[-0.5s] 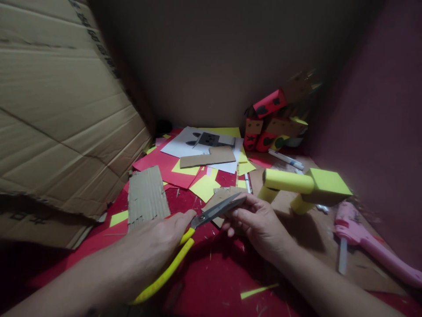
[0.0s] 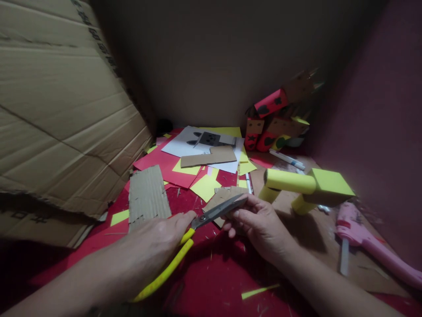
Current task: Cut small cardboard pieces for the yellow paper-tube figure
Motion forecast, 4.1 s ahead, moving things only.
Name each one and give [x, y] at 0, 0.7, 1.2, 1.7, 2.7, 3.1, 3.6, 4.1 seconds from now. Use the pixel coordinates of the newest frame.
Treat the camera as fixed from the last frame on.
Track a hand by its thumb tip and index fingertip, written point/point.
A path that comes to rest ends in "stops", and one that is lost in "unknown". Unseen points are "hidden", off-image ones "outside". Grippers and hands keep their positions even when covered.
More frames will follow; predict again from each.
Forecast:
scissors with red and yellow handles: hidden [186, 192] [194, 194] [169, 205] stops
small brown cardboard triangles: [232, 206] [236, 200] [235, 199] [241, 193] [233, 194] [233, 202] stops
right hand: [229, 213]/[229, 207] [232, 211]/[231, 206] [231, 209]/[227, 210] [240, 197]/[238, 207] [242, 195]/[241, 207] [240, 203]/[232, 208] [227, 210]/[228, 210] [230, 213]/[232, 217]

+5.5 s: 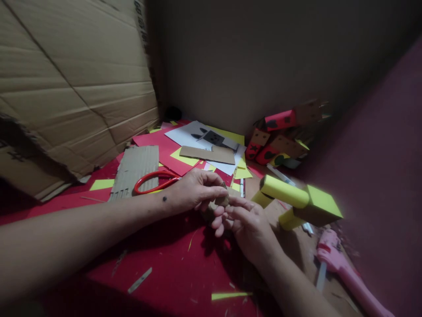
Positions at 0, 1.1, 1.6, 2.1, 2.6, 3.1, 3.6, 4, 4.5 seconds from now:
small brown cardboard triangles: [223, 199] [225, 192] [229, 190] [229, 190] [230, 192] [224, 203] [225, 203] [226, 197] [225, 197]
left hand: [229, 191]/[225, 196] [231, 200]/[230, 200] [232, 202]/[226, 201] [232, 202]/[224, 200] [231, 198]/[226, 202] [229, 196]/[225, 208] [230, 196]/[224, 204] [229, 194]/[222, 204] [229, 198]/[222, 207]
right hand: [226, 209]/[221, 203] [226, 199]/[232, 200] [228, 196]/[231, 199] [228, 198]/[233, 200] [230, 199]/[232, 205] [227, 200]/[227, 206] [227, 200]/[230, 206] [220, 205]/[228, 197] [219, 206]/[225, 197]

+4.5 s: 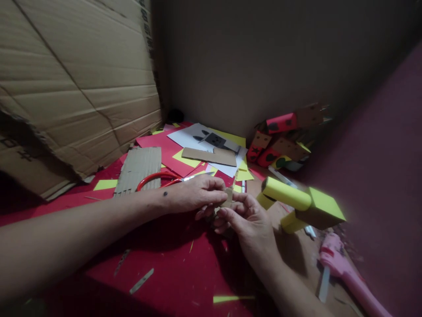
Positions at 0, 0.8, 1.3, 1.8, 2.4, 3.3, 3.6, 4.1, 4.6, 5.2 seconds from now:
small brown cardboard triangles: [228, 198] [227, 198] [231, 195] [231, 199] [229, 198] [226, 197] [227, 197] [230, 186] [233, 197] [232, 200]
left hand: [231, 199]/[224, 209] [232, 196]/[224, 206] [228, 198]/[229, 204] [233, 200]/[232, 200] [232, 189]/[227, 197] [230, 194]/[236, 197] [230, 191]/[235, 188] [229, 185]/[224, 183] [233, 200]/[226, 199] [234, 203]/[229, 206]
right hand: [221, 208]/[227, 198] [223, 208]/[237, 198] [229, 202]/[232, 201] [226, 203]/[230, 203] [227, 202]/[226, 208] [234, 198]/[233, 201] [234, 200]/[238, 201] [236, 194]/[230, 192] [236, 197]/[233, 203] [234, 198]/[233, 208]

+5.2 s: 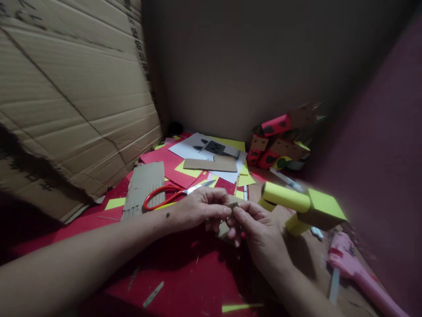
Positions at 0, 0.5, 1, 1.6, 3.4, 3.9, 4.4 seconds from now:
scissors with red and yellow handles: [174, 193] [174, 193] [174, 193] [174, 193] hidden [198, 236] [198, 238]
left hand: [234, 211]/[230, 215] [235, 207]/[230, 213] [227, 206]/[231, 206] [232, 195]/[229, 200] unknown
right hand: [234, 207]/[234, 216] [233, 208]/[233, 211] [241, 211]/[237, 204] [233, 209]/[237, 210] [242, 207]/[242, 201] stops

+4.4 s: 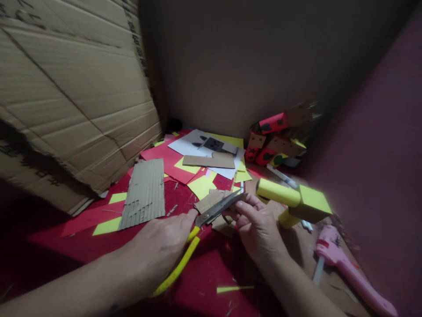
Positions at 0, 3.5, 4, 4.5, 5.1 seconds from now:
scissors with red and yellow handles: [195, 229] [190, 213] [209, 197] [209, 201] [206, 186]
small brown cardboard triangles: [231, 204] [230, 207] [221, 215] [222, 209] [221, 206]
left hand: [191, 240]/[201, 224] [199, 224]/[203, 209] [229, 215]/[223, 221] [222, 215]/[222, 198] [225, 204]/[219, 201]
right hand: [236, 202]/[236, 196] [232, 206]/[234, 201] [223, 215]/[227, 204] [216, 218]/[222, 213] [219, 214]/[226, 203]

